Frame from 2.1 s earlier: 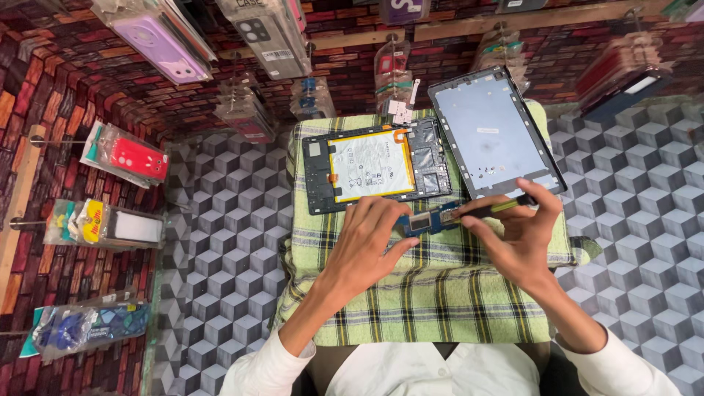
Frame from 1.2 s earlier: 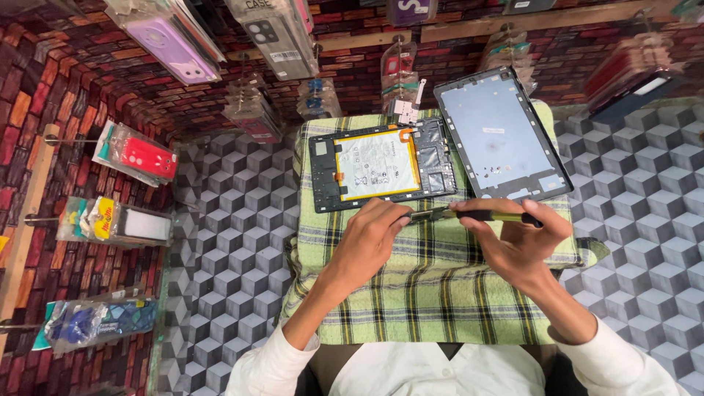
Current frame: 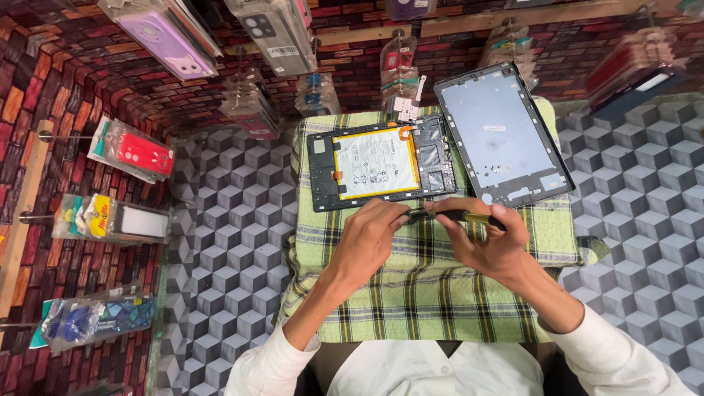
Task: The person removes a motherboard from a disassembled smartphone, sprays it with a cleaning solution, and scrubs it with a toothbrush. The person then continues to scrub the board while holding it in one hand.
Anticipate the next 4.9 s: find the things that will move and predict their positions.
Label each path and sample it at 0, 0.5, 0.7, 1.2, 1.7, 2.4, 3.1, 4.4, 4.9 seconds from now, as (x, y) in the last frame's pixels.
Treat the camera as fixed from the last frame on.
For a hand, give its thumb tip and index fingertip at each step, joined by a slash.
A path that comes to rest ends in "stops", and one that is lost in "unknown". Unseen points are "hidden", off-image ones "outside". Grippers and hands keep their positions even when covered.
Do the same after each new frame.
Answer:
black and yellow-green handled tool: (468, 217) (458, 220) (450, 231) (514, 214) (501, 217) (493, 217) (485, 205) (484, 200) (477, 213)
left hand: (400, 220)/(406, 209) (397, 220)/(404, 208) (399, 220)/(408, 209) (404, 222)/(408, 212) (407, 220)/(408, 196) (426, 250)/(414, 199) (420, 241)/(417, 205) stops
right hand: (444, 216)/(487, 208) (439, 219)/(473, 218) (427, 226)/(462, 223) (481, 210)/(537, 205) (475, 215)/(527, 203) (465, 222)/(506, 206) (463, 215)/(501, 178) (464, 214)/(497, 173) (461, 222)/(493, 191)

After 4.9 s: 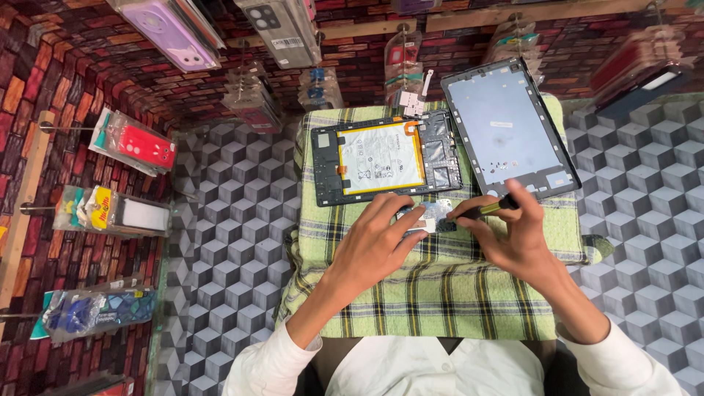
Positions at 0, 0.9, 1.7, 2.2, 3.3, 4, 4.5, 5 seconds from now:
black and yellow-green handled tool: (483, 210) (489, 193) (487, 195) (489, 193) stops
right hand: (466, 219)/(500, 188) (474, 206)/(511, 160) (465, 211)/(503, 166) (466, 209)/(506, 162) (472, 206)/(512, 166) stops

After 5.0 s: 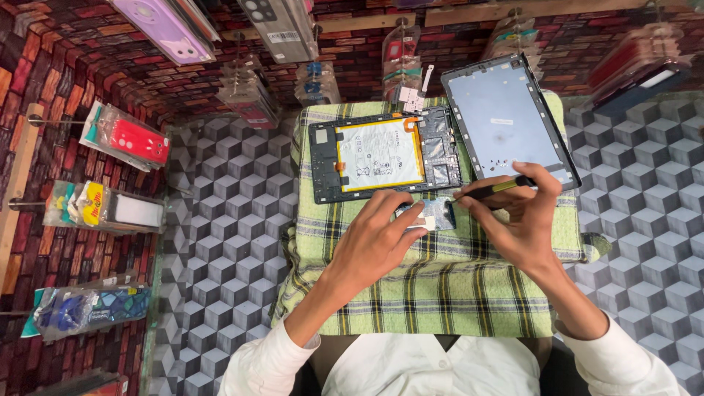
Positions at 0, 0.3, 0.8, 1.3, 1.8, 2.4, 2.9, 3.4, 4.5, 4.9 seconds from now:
right hand: (472, 198)/(514, 165) (471, 199)/(513, 165) (470, 198)/(507, 164) (465, 200)/(500, 164) (463, 202)/(496, 167) (464, 200)/(499, 163) (464, 200)/(499, 162) (462, 201)/(496, 164) (462, 200)/(493, 159) (461, 199)/(493, 158)

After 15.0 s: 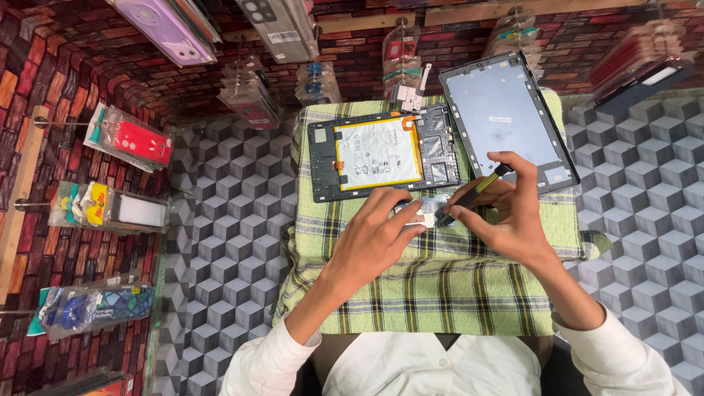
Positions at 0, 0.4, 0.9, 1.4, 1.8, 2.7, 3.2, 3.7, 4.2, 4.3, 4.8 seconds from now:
black and yellow-green handled tool: (476, 189) (476, 189) (478, 189) (479, 189) (482, 188) (487, 187) (486, 184) stops
right hand: (456, 208)/(490, 157) (457, 209)/(490, 158) (459, 209)/(491, 156) (460, 208)/(493, 156) (462, 208)/(494, 153) (467, 205)/(501, 150) (465, 202)/(501, 150) (466, 199)/(509, 145) stops

